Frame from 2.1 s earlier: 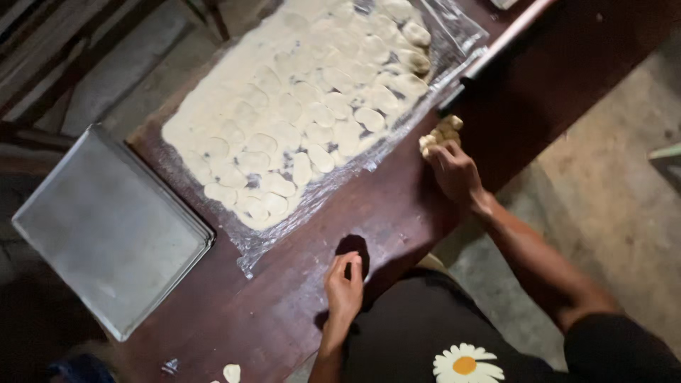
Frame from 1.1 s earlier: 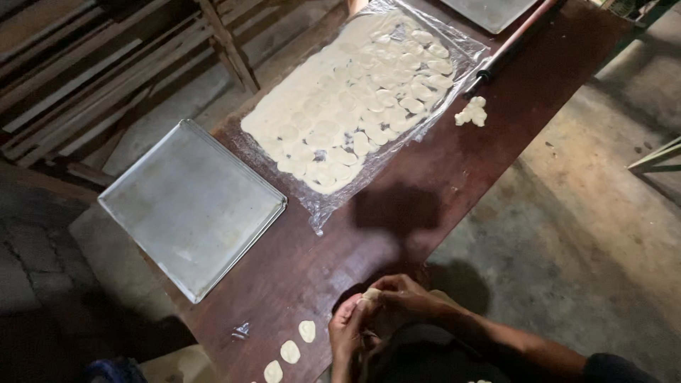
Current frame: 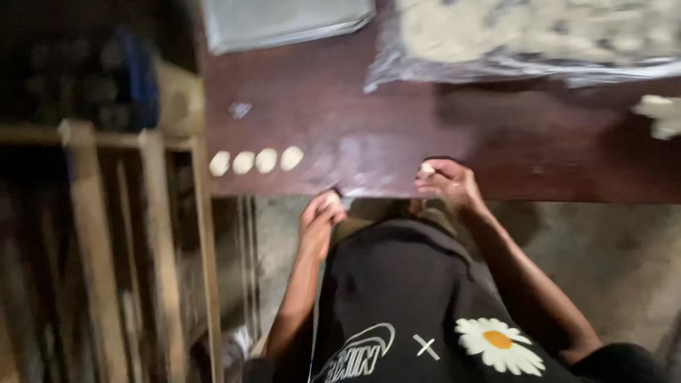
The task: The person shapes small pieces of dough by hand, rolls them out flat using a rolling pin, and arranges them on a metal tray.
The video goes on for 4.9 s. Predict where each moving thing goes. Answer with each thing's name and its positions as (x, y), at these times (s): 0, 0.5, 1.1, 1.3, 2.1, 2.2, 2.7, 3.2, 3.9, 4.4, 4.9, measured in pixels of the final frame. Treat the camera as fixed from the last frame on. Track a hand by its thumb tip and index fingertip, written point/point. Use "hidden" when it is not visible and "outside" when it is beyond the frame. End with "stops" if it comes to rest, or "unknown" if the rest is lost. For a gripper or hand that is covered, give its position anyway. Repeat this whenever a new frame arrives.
small dough piece: (332, 199) (358, 156) (360, 158) (353, 161) (323, 171) (320, 171) (305, 170) (289, 169) stops
small dough piece: (427, 168) (388, 153) (382, 157) (371, 141) (321, 170) stops
small dough piece: hidden hidden hidden hidden hidden hidden hidden (555, 188) (358, 199) (345, 166) (336, 168)
small dough piece: hidden hidden hidden hidden hidden hidden hidden hidden (364, 203) (372, 171) (361, 171)
left hand: (336, 205)/(330, 193) (366, 156)/(354, 151) (360, 176)/(357, 158) (351, 167)/(359, 144) (325, 175)/(324, 161) (343, 178)/(344, 170) (603, 160)/(625, 129) (559, 198)/(561, 184) (357, 204)/(354, 193) (352, 170)/(344, 159) (345, 184)/(336, 164)
right hand: (426, 173)/(426, 164) (385, 159)/(395, 147) (381, 175)/(390, 157) (346, 166)/(363, 145) (371, 188)/(363, 191) (388, 201)/(377, 208) (584, 310)/(567, 294) (562, 226)/(560, 217) (371, 201)/(368, 194) (375, 167)/(380, 163) (356, 188)/(366, 166)

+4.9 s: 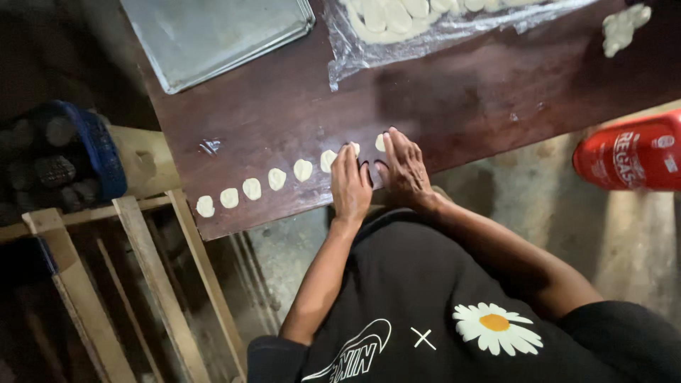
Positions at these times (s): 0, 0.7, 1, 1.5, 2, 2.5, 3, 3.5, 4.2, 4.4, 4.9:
small dough piece: hidden hidden hidden hidden (542, 69) (404, 152) (404, 148) (408, 135) (408, 130) (407, 130) (408, 141)
small dough piece: hidden hidden hidden hidden hidden (542, 71) (455, 127) (435, 124) (434, 120) (434, 119) (435, 125)
left hand: (367, 162)/(352, 143) (362, 176)/(364, 150) (384, 151)/(377, 133) (599, 46)/outside (551, 77)/(542, 68) (417, 152)/(402, 157) (412, 147)/(399, 143) (418, 137)/(405, 131) (432, 167)/(420, 136) (421, 165)/(418, 136) (460, 104)/(456, 101)
right hand: (377, 164)/(384, 136) (368, 183)/(366, 149) (445, 121)/(438, 123) (620, 101)/(613, 99) (592, 73)/(599, 66) (540, 72)/(553, 74) (450, 133)/(460, 125) (427, 131)/(436, 122) (419, 172)/(426, 132) (422, 168)/(425, 133) (536, 137)/(532, 128)

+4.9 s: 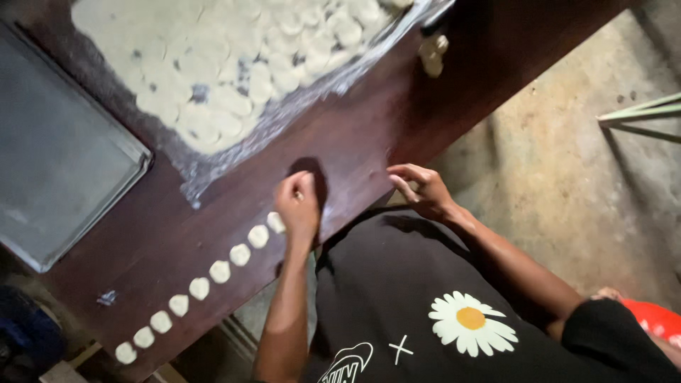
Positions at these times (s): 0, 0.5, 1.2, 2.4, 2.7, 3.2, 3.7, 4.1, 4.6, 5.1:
small dough piece: hidden hidden (396, 133) (331, 190) (333, 189) (333, 193) (325, 182) (326, 180) (326, 185) (320, 179)
small dough piece: hidden hidden hidden (392, 147) (391, 150) (391, 153) (360, 169) (358, 165) (346, 168) (341, 165)
left hand: (309, 175)/(306, 172) (433, 73)/(415, 71) (408, 142)/(385, 135) (337, 197)/(328, 192) (343, 197)/(311, 179) (348, 200)/(324, 199) (327, 185)/(322, 188) (324, 187)/(326, 188) (321, 192)/(323, 194) (350, 205)/(332, 182)
right hand: (390, 179)/(385, 171) (495, 91)/(486, 89) (400, 123)/(395, 130) (389, 150)/(395, 145) (392, 158)/(395, 146) (392, 161)/(392, 149) (359, 175)/(361, 168) (359, 172)/(359, 164) (342, 176)/(348, 166) (348, 202)/(339, 172)

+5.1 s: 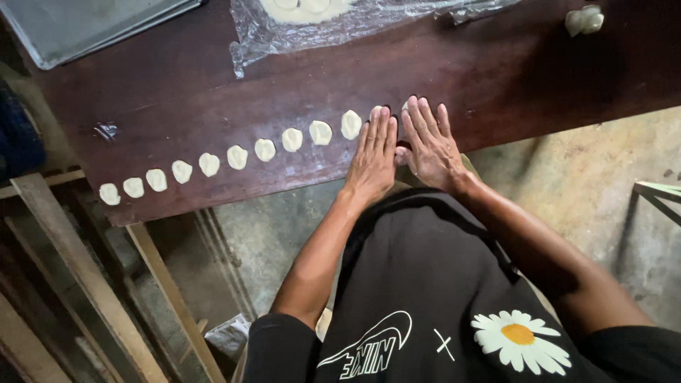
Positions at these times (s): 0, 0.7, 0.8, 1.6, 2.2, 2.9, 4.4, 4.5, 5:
small dough piece: (378, 111) (385, 125) stops
small dough piece: (408, 105) (416, 119) stops
small dough piece: hidden hidden hidden (627, 39) (503, 109) (476, 107) (484, 107) stops
small dough piece: hidden hidden hidden hidden (570, 32) (570, 32) (566, 33) (567, 36) (521, 86)
left hand: (396, 151)/(393, 119) (396, 128)/(396, 117) (454, 103)/(457, 89) (571, 42)/(573, 18) (507, 118)/(484, 101) (448, 115)/(435, 114) (446, 131)/(436, 119) (449, 135)/(442, 126) (440, 165)/(437, 161)
right hand: (396, 148)/(404, 111) (491, 105)/(486, 94) (546, 87)/(548, 78) (640, 33)/(629, 30) (509, 111)/(504, 103) (471, 115)/(481, 103) (551, 38)/(577, 27) (544, 46)/(563, 35) (501, 92)/(512, 87)

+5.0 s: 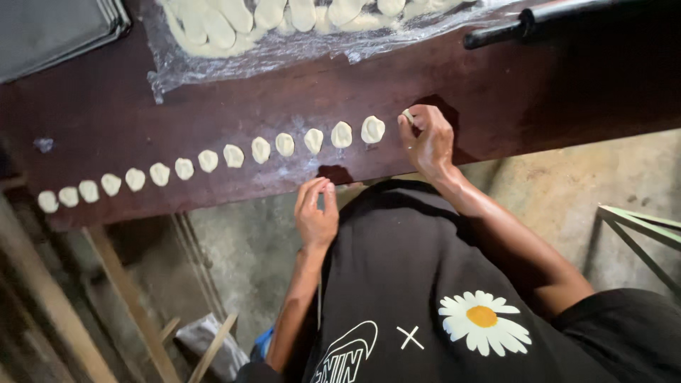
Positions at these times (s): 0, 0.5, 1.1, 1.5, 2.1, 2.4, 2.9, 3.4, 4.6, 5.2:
small dough piece: (408, 115) (399, 117) (402, 120) (401, 132) stops
left hand: (330, 185)/(329, 181) (260, 169)/(261, 167) (272, 171)/(273, 168) (308, 159)/(308, 154) (475, 157)/(473, 151) (495, 91)/(492, 86) (537, 18)/(530, 17) outside outside outside
right hand: (400, 118)/(407, 114) (380, 150)/(397, 121) (377, 163)/(394, 121) (424, 124)/(420, 120) (578, 103)/(579, 94) (591, 119)/(594, 109) outside outside outside outside

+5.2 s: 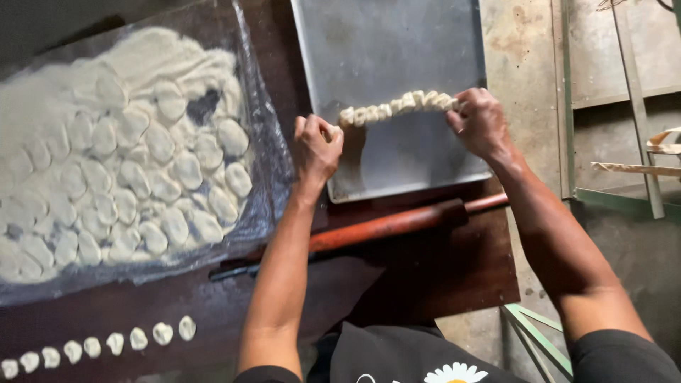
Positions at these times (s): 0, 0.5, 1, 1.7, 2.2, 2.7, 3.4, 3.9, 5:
small dough piece: (333, 131) (258, 299) (215, 316) (217, 313) (210, 312) (205, 320) (193, 336) stops
small dough piece: (455, 104) (388, 243) (252, 309) (238, 312) (220, 323) (221, 326) (216, 331) stops
small dough piece: hidden hidden hidden hidden hidden hidden hidden (317, 148) (259, 307)
left hand: (337, 132)/(326, 133) (266, 295)/(255, 286) (223, 311)/(213, 309) (232, 313)/(216, 302) (239, 336)/(219, 317) (222, 334)/(216, 317) (323, 177)/(324, 153) (319, 149)/(317, 153) (267, 306)/(258, 307)
right hand: (449, 113)/(456, 100) (391, 238)/(390, 226) (252, 305)/(259, 300) (227, 307)/(248, 300) (221, 347)/(223, 320) (224, 339)/(225, 318) (429, 226)/(425, 220) (427, 119)/(429, 79) (280, 308)/(286, 301)

